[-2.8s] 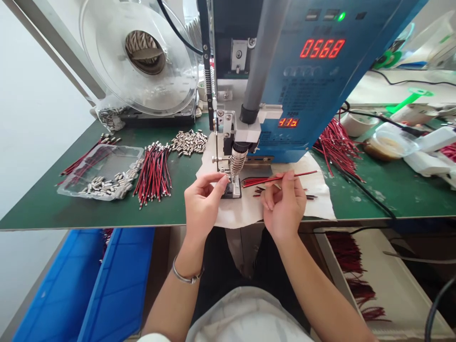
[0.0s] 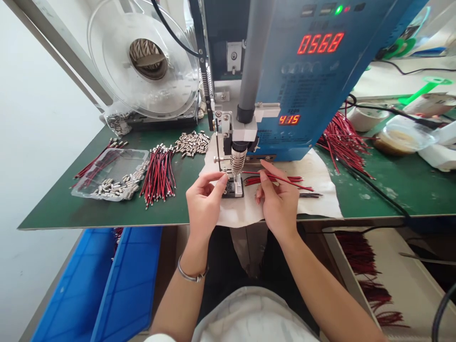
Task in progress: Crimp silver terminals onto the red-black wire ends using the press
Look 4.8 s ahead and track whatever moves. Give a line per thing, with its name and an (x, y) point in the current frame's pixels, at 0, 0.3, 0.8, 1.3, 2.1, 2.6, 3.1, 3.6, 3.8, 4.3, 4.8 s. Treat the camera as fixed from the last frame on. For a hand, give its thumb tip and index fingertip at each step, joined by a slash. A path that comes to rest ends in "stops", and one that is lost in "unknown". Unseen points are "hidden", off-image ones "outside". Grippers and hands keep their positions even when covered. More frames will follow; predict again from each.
red-black wire: (286, 181) (273, 183) (270, 173) (277, 172) (279, 173) (280, 174) (280, 174) (277, 172) stops
right hand: (261, 171)/(259, 161) (255, 175)/(250, 170) (254, 173)/(250, 181) (271, 168)/(262, 172) (257, 174)/(259, 171) (246, 176)/(248, 182) (248, 171)/(251, 184) (244, 173)/(247, 182) stops

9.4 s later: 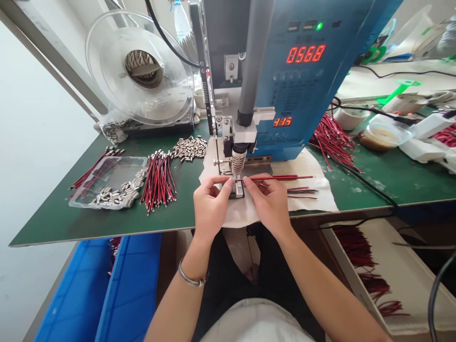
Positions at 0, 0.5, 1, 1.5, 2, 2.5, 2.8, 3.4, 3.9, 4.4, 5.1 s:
red-black wire: (275, 178) (277, 178) (279, 177) (281, 178) (284, 180) stops

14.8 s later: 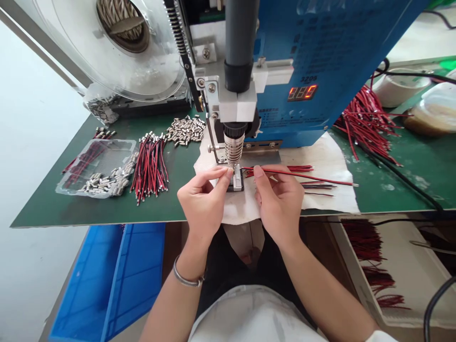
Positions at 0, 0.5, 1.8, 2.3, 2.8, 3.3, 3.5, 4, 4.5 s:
red-black wire: (299, 175) (299, 175) (295, 172) (293, 179) (291, 175) (286, 218) (282, 215) (274, 255) (331, 260)
left hand: (231, 171)/(229, 170) (229, 171)/(226, 170) (227, 171)/(224, 171) (227, 171)/(224, 172) (224, 169)/(221, 171) (217, 165)/(216, 173) (223, 185)/(219, 195) (270, 220)/(266, 229) (270, 216)/(269, 223)
right hand: (254, 166)/(255, 173) (255, 166)/(255, 173) (250, 168)/(249, 176) (248, 170)/(245, 174) (263, 186)/(255, 209) (266, 224)/(254, 242) (268, 228)/(268, 261) (274, 262)/(275, 312) (278, 221)/(278, 222)

